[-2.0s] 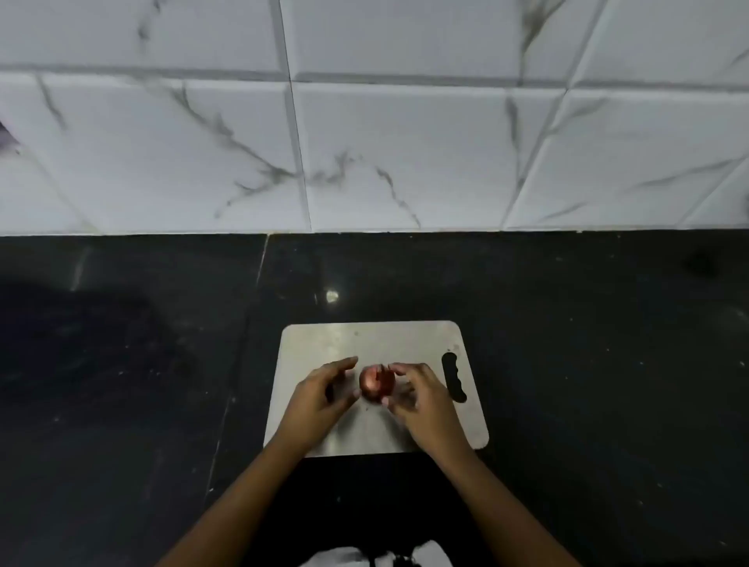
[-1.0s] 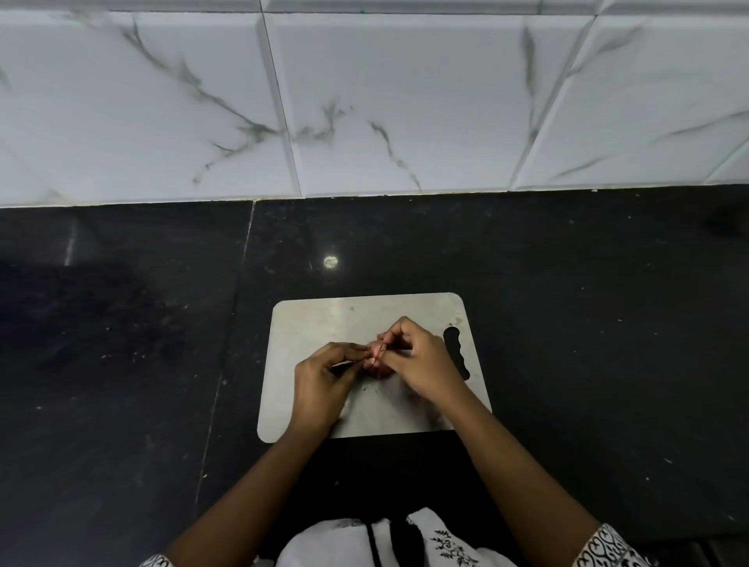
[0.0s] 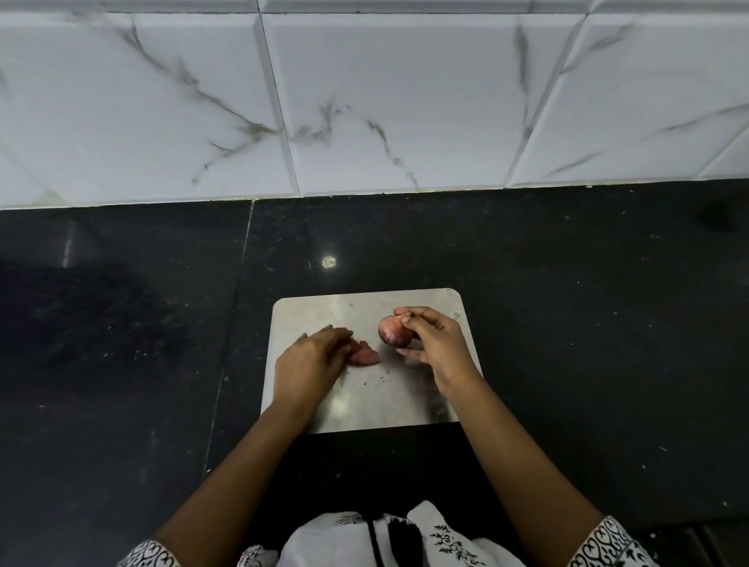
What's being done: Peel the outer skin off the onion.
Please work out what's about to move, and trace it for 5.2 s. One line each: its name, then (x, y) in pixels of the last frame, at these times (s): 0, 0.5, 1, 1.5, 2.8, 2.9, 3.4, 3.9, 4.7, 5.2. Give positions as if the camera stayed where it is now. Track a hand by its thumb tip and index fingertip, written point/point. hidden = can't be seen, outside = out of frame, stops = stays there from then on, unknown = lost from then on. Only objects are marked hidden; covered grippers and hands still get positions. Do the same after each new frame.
small red onion: (394, 331) (379, 327) (375, 325) (359, 313) (354, 338) (355, 339) (353, 334) (346, 339) (352, 336) (345, 332)
pinkish-red onion skin piece: (362, 354) (355, 366) (346, 384) stops
brownish onion skin piece: hidden hidden hidden (386, 319) hidden hidden (379, 340) stops
left hand: (346, 343)/(350, 325) (391, 344)/(379, 303) (377, 343)/(373, 308) (358, 325)/(361, 307) (358, 352)/(355, 320) (360, 353)/(357, 320) (350, 356)/(351, 314) (336, 352)/(349, 318) (360, 362)/(355, 314) (345, 355)/(348, 316)
right hand: (402, 317)/(395, 310) (387, 318)/(384, 308) (384, 310)/(381, 305) (390, 308)/(388, 307) (362, 323)/(357, 312) (364, 322)/(362, 315) (400, 296)/(396, 293) (384, 326)/(376, 316) (362, 315)/(362, 307) (400, 307)/(397, 304)

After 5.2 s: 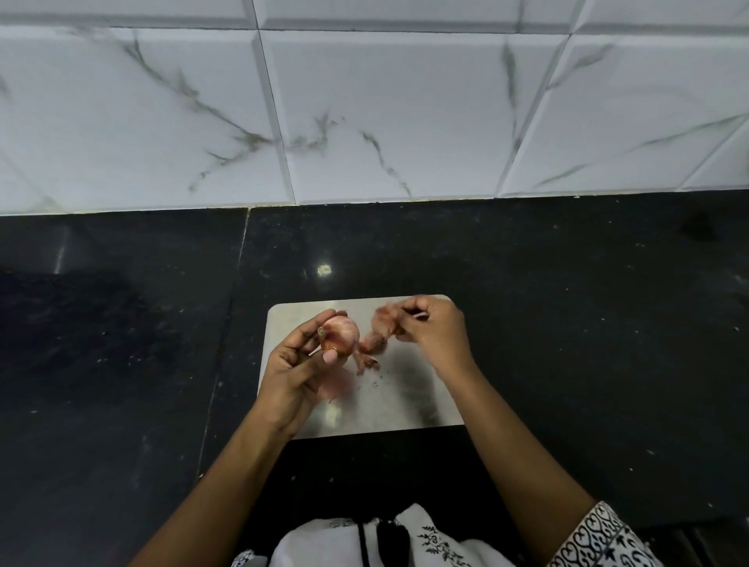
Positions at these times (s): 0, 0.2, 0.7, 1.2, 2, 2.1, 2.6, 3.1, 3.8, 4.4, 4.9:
small red onion: (338, 336) (343, 339) (349, 338) (349, 338) (343, 329) (339, 327) (355, 322) stops
left hand: (338, 359)/(341, 320) (346, 366)/(344, 318) (342, 352)/(341, 322) (350, 359)/(347, 321) (337, 328)/(340, 311) (327, 321)/(344, 326) (335, 304)/(366, 333) (356, 336)/(351, 304) (363, 341)/(348, 299) (361, 342)/(344, 305) (359, 341)/(346, 305)
right hand: (392, 312)/(390, 310) (380, 340)/(383, 329) (357, 336)/(347, 312) (361, 332)/(359, 314) (384, 335)/(378, 329) (390, 324)/(380, 314) (358, 329)/(356, 300) (369, 314)/(366, 297) (363, 305)/(365, 297) (362, 323)/(359, 302) (368, 309)/(363, 302)

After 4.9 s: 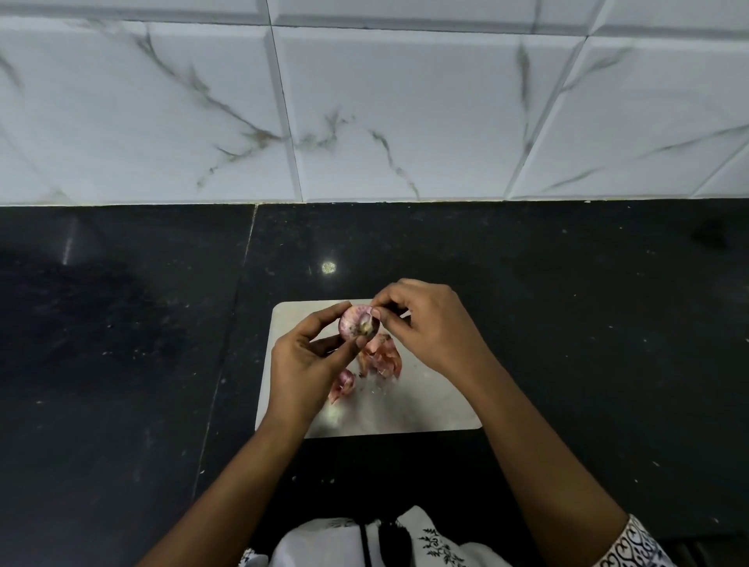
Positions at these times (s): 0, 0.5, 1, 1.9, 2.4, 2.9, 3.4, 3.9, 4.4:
left hand: (364, 343)/(352, 306) (362, 345)/(358, 311) (359, 344)/(355, 306) (370, 341)/(365, 308) (368, 326)/(363, 304) (361, 341)/(355, 315) (365, 341)/(347, 316) (361, 341)/(346, 314) (372, 334)/(352, 308)
right hand: (374, 311)/(370, 304) (375, 308)/(371, 312) (367, 329)/(365, 308) (376, 319)/(374, 314) (380, 303)/(379, 303) (392, 323)/(391, 320) (372, 325)/(370, 314) (366, 321)/(365, 312) (374, 316)/(372, 307)

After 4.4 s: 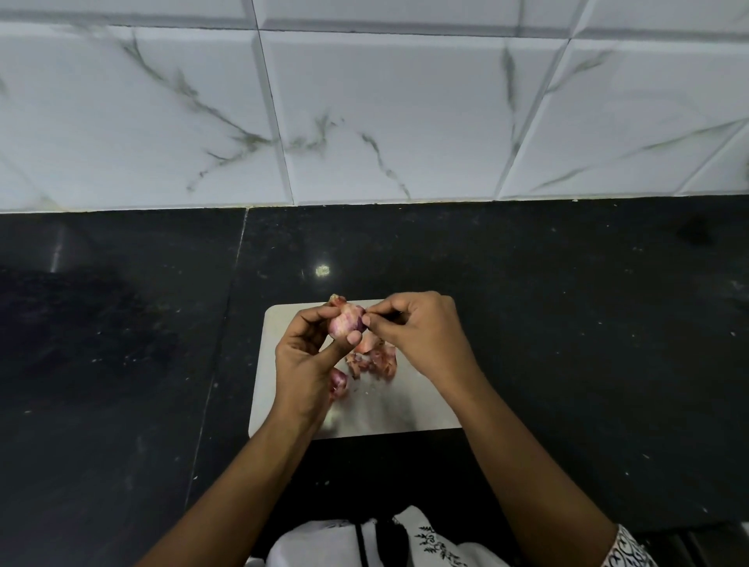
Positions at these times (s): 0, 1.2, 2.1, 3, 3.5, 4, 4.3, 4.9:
small red onion: (346, 321) (344, 314) (343, 308) (336, 319) (341, 312) (342, 318) (339, 313) (342, 307)
left hand: (363, 334)/(343, 309) (363, 330)/(329, 294) (346, 321)/(334, 285) (331, 327)/(325, 298) (341, 325)/(341, 290) (343, 328)/(344, 297) (336, 323)/(338, 294) (350, 313)/(349, 286)
right hand: (365, 317)/(363, 308) (361, 310)/(361, 302) (365, 305)/(362, 307) (378, 316)/(375, 316) (354, 310)/(350, 292) (352, 312)/(355, 302) (359, 307)/(350, 299) (346, 307)/(359, 296)

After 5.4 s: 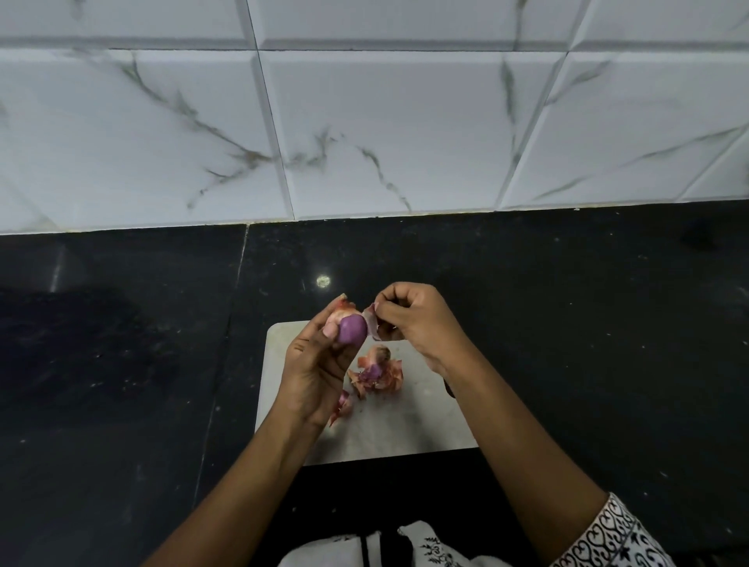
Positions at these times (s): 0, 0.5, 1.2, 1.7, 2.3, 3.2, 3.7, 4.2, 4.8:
small red onion: (348, 326) (339, 324) (326, 322) (335, 318) (339, 318) (337, 316) (341, 315) (345, 320) (350, 319)
left hand: (343, 328)/(352, 303) (344, 327)/(349, 306) (315, 318)/(346, 319) (331, 324)/(353, 319) (336, 324)/(357, 318) (336, 324)/(354, 309) (325, 307)/(361, 308) (330, 314)/(361, 320) (334, 306)/(365, 316)
right hand: (372, 307)/(367, 310) (352, 318)/(353, 312) (383, 330)/(376, 322) (353, 312)/(353, 296) (353, 312)/(361, 312) (354, 304)/(351, 300) (375, 305)/(373, 298) (357, 317)/(346, 295) (360, 311)/(350, 292)

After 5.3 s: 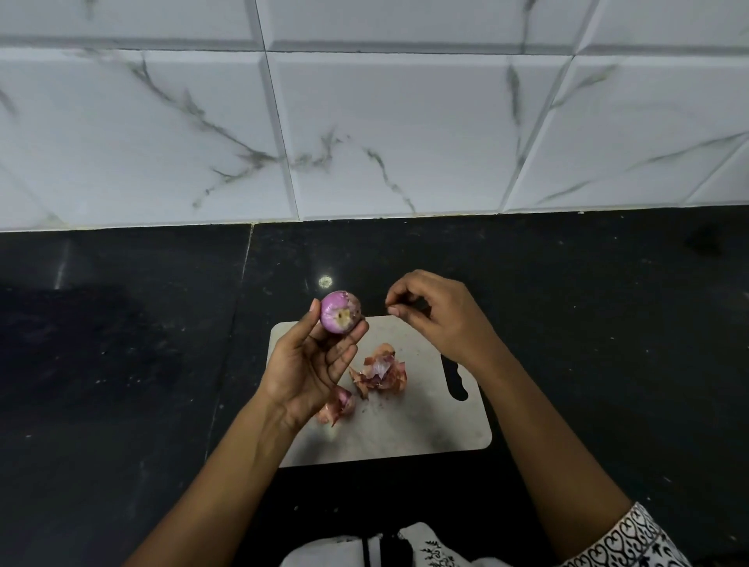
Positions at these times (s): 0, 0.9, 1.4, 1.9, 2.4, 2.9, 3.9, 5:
small red onion: (341, 312) (352, 321) (352, 314) (346, 319) (345, 327) (349, 318) (357, 333) (356, 337)
left hand: (321, 304)/(363, 315) (343, 322)/(361, 316) (343, 318)/(359, 306) (335, 326)/(354, 307) (330, 317)/(349, 310) (334, 316)/(346, 304) (350, 342)/(365, 321) (343, 325)/(365, 328)
right hand: (391, 308)/(388, 300) (362, 319)/(364, 300) (367, 313)/(372, 307) (387, 324)/(380, 305) (381, 347)/(372, 342) (365, 321)/(363, 312) (369, 312)/(374, 315) (373, 319)/(368, 317)

